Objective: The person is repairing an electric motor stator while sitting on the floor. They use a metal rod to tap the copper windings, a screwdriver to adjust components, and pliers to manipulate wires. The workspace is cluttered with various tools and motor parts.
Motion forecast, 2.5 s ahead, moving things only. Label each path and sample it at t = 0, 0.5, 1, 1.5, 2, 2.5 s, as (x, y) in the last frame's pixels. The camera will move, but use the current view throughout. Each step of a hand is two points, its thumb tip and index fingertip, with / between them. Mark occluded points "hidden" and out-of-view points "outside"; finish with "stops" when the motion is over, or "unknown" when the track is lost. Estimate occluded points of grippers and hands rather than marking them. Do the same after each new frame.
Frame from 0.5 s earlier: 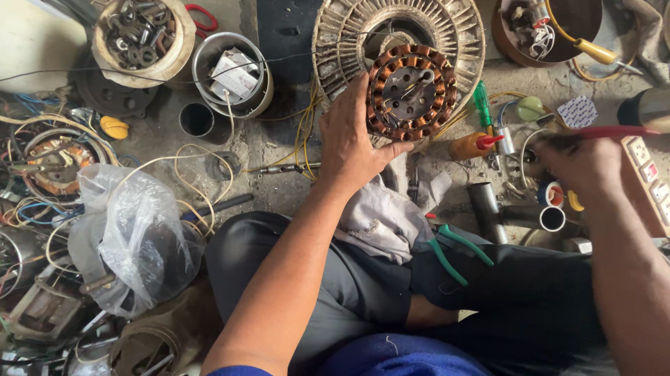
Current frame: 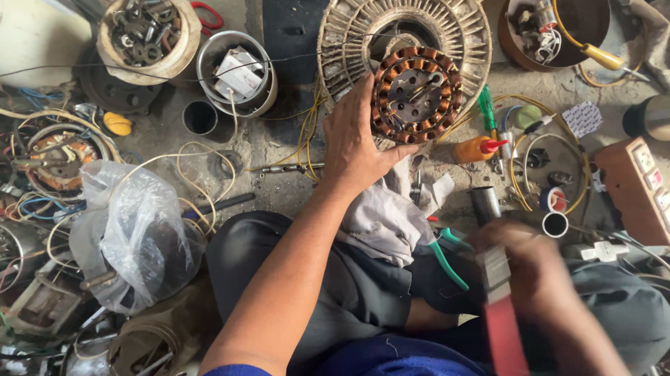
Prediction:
red-handled pliers: (500, 303) outside (465, 322) (477, 280) (490, 208) (459, 185)
left hand: (417, 151)/(368, 73) (420, 153)/(373, 77) (424, 151)/(379, 75) (422, 150)/(375, 73) (443, 184)/(427, 169) (427, 177)/(441, 188)
right hand: (503, 251)/(491, 246) outside/(466, 359) (468, 311)/(431, 323) (503, 292)/(450, 262) (496, 218)/(459, 174) (443, 225)/(425, 165)

